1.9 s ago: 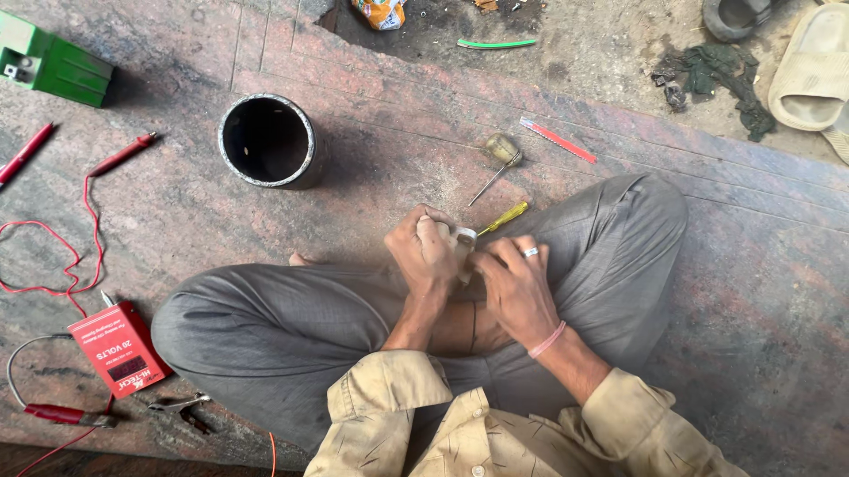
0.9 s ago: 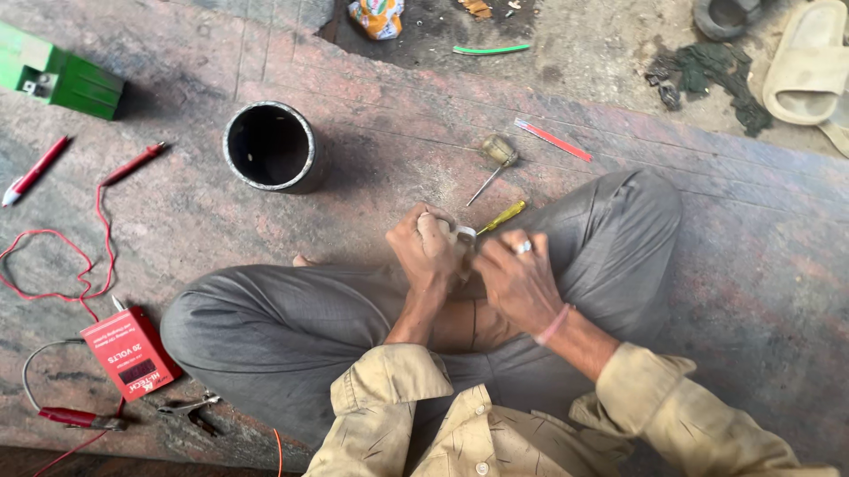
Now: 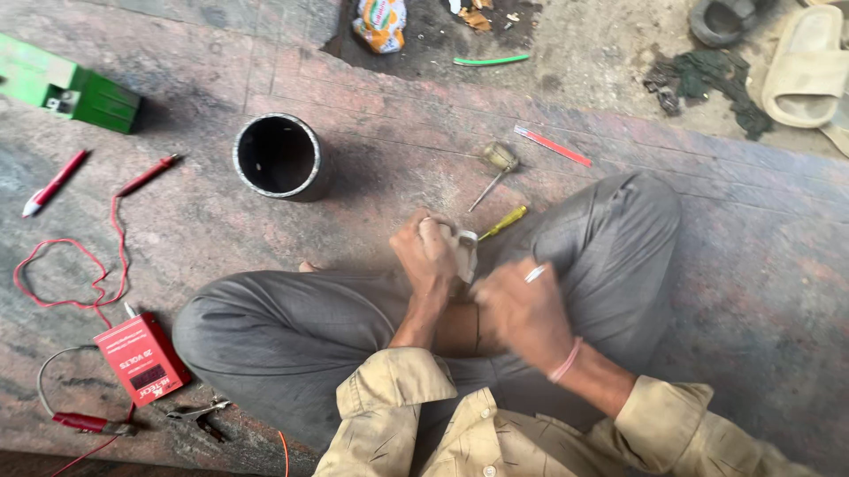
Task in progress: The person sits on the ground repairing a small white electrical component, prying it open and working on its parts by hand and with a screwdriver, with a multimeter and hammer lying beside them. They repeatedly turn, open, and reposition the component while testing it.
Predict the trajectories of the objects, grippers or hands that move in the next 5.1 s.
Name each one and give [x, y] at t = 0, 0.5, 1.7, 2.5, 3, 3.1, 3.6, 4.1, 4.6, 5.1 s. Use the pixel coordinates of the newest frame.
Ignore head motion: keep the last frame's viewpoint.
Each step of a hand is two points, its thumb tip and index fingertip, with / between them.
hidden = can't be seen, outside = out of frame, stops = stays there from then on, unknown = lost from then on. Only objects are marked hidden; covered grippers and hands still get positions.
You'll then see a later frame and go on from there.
small white electrical component: [463, 253] [451, 257] [459, 253] [460, 248] [461, 250] [461, 248] [449, 252] [442, 272] stops
left hand: [426, 222]/[446, 226] [418, 237]/[434, 237] [429, 228]/[433, 246] [431, 226]/[434, 242] [429, 223]/[432, 241] [431, 224]/[433, 242] [413, 229]/[420, 247] [432, 262]/[417, 270] [443, 275]/[444, 244] [448, 271]/[445, 245]
right hand: [489, 293]/[481, 285] [481, 275]/[484, 269] [482, 274]/[489, 262] [487, 270]/[490, 252] [488, 270]/[491, 257] [487, 272]/[492, 258] [484, 271]/[496, 261] [473, 275]/[472, 265] [478, 286]/[475, 273] [471, 266]/[473, 247]

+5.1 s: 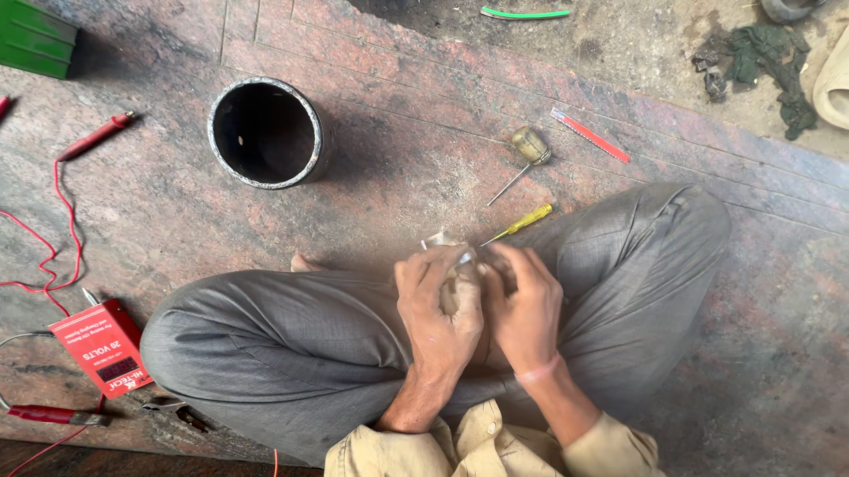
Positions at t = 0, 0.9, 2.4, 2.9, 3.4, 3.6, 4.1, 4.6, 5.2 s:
small white electrical component: [460, 276] [460, 272] [430, 237] [438, 226] [442, 234] [444, 235] [446, 234] [449, 239] [450, 242]
left hand: [462, 276]/[461, 247] [451, 280]/[454, 251] [441, 237]/[443, 190] [456, 235]/[443, 186] [457, 227]/[470, 188] [467, 231]/[473, 191] [467, 227]/[461, 192] [465, 236]/[474, 196] [471, 238]/[472, 202]
right hand: [486, 268]/[490, 247] [493, 265]/[504, 253] [460, 242]/[468, 220] [466, 231]/[471, 220] [474, 240]/[472, 223] [471, 240]/[470, 226] [476, 242]/[474, 222] [476, 243]/[475, 222] [482, 244]/[481, 224]

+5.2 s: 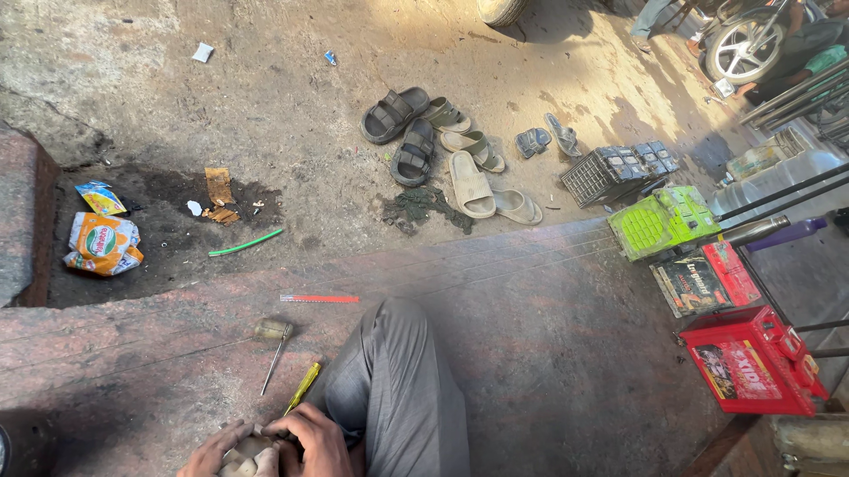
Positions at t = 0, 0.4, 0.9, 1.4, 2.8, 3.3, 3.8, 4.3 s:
small white electrical component: [249, 456] [251, 457] [257, 453] [263, 454] [258, 456] [256, 461] [233, 469] [230, 468]
left hand: [278, 436]/[265, 403] [278, 448]/[252, 419] [272, 447]/[250, 427] [277, 464]/[254, 423] [277, 475]/[253, 428] [277, 472]/[250, 427] outside/[224, 437] [255, 469]/[219, 441]
right hand: [275, 436]/[263, 419] [279, 433]/[272, 420] [283, 433]/[277, 419] [287, 436]/[286, 418] [301, 439]/[295, 424] [287, 449]/[282, 437] [256, 454]/[253, 442] [260, 461]/[253, 452]

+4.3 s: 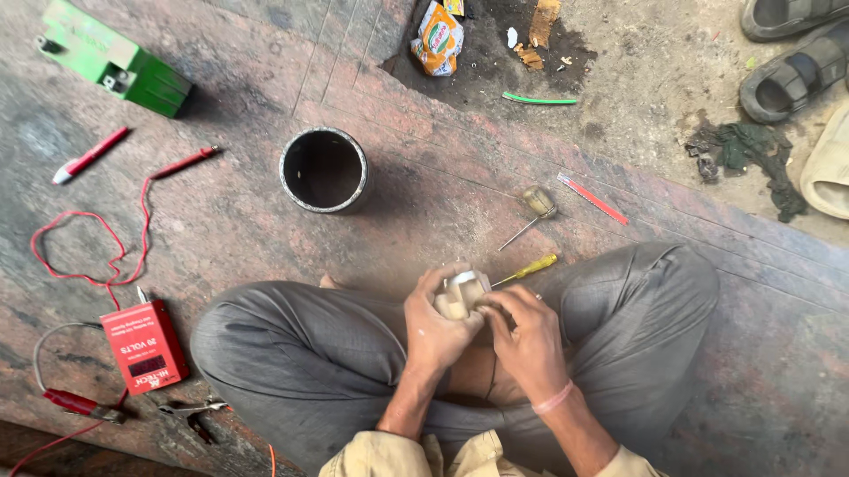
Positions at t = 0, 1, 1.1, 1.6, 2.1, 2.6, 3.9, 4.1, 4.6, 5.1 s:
small white electrical component: [463, 293] [473, 289] [475, 294] [475, 293] [476, 291] [476, 287] [477, 283] [479, 281] stops
left hand: [480, 308]/[465, 267] [461, 272]/[466, 269] [463, 270]/[470, 271] [470, 274]/[472, 270] [469, 272]/[472, 266] [460, 276]/[468, 262] [460, 274]/[470, 260] [459, 275]/[469, 259] [461, 269]/[470, 257] [466, 264]/[474, 256]
right hand: [486, 305]/[485, 295] [481, 305]/[475, 283] [487, 320]/[481, 291] [501, 320]/[485, 289] [507, 335]/[489, 306] [498, 326]/[476, 296] [499, 327]/[477, 296] [500, 326]/[480, 301] [505, 317]/[479, 288] [515, 319]/[491, 289]

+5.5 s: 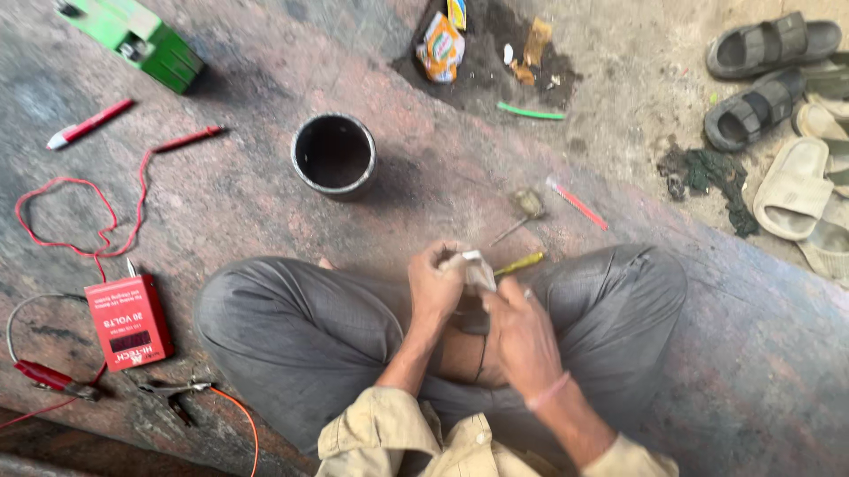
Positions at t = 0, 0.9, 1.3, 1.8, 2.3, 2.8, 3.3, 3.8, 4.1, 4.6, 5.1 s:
right hand: [490, 301]/[479, 286] [481, 288]/[473, 274] [481, 287]/[476, 281] [479, 281]/[474, 275] [485, 287]/[475, 277] [486, 292]/[482, 284] [487, 286]/[484, 281] [484, 285]/[483, 285] [487, 289]/[478, 281] [484, 289]/[476, 284] [480, 293]/[475, 286]

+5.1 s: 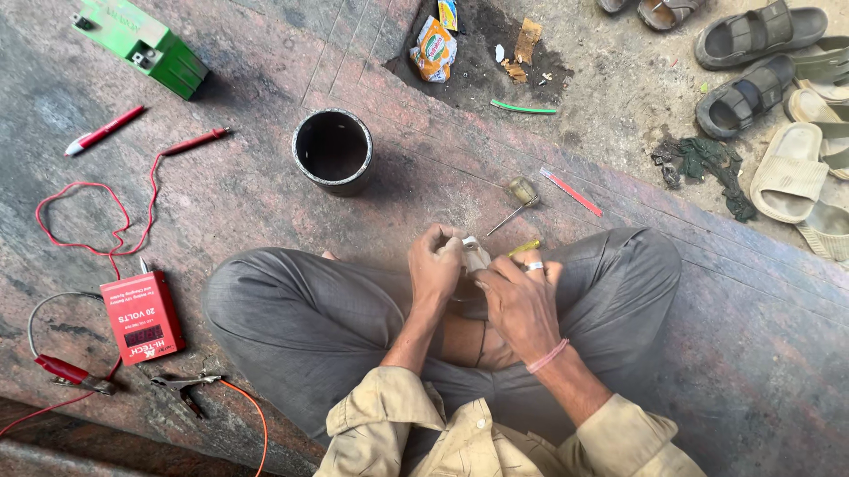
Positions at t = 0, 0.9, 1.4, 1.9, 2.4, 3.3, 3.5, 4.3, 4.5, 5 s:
right hand: [478, 280]/[473, 274] [483, 270]/[471, 261] [484, 264]/[471, 257] [483, 273]/[473, 266] [491, 283]/[486, 275] [498, 284]/[490, 276] [489, 271]/[484, 264] [503, 280]/[501, 270] [513, 265]/[510, 254] [490, 260]/[494, 250]

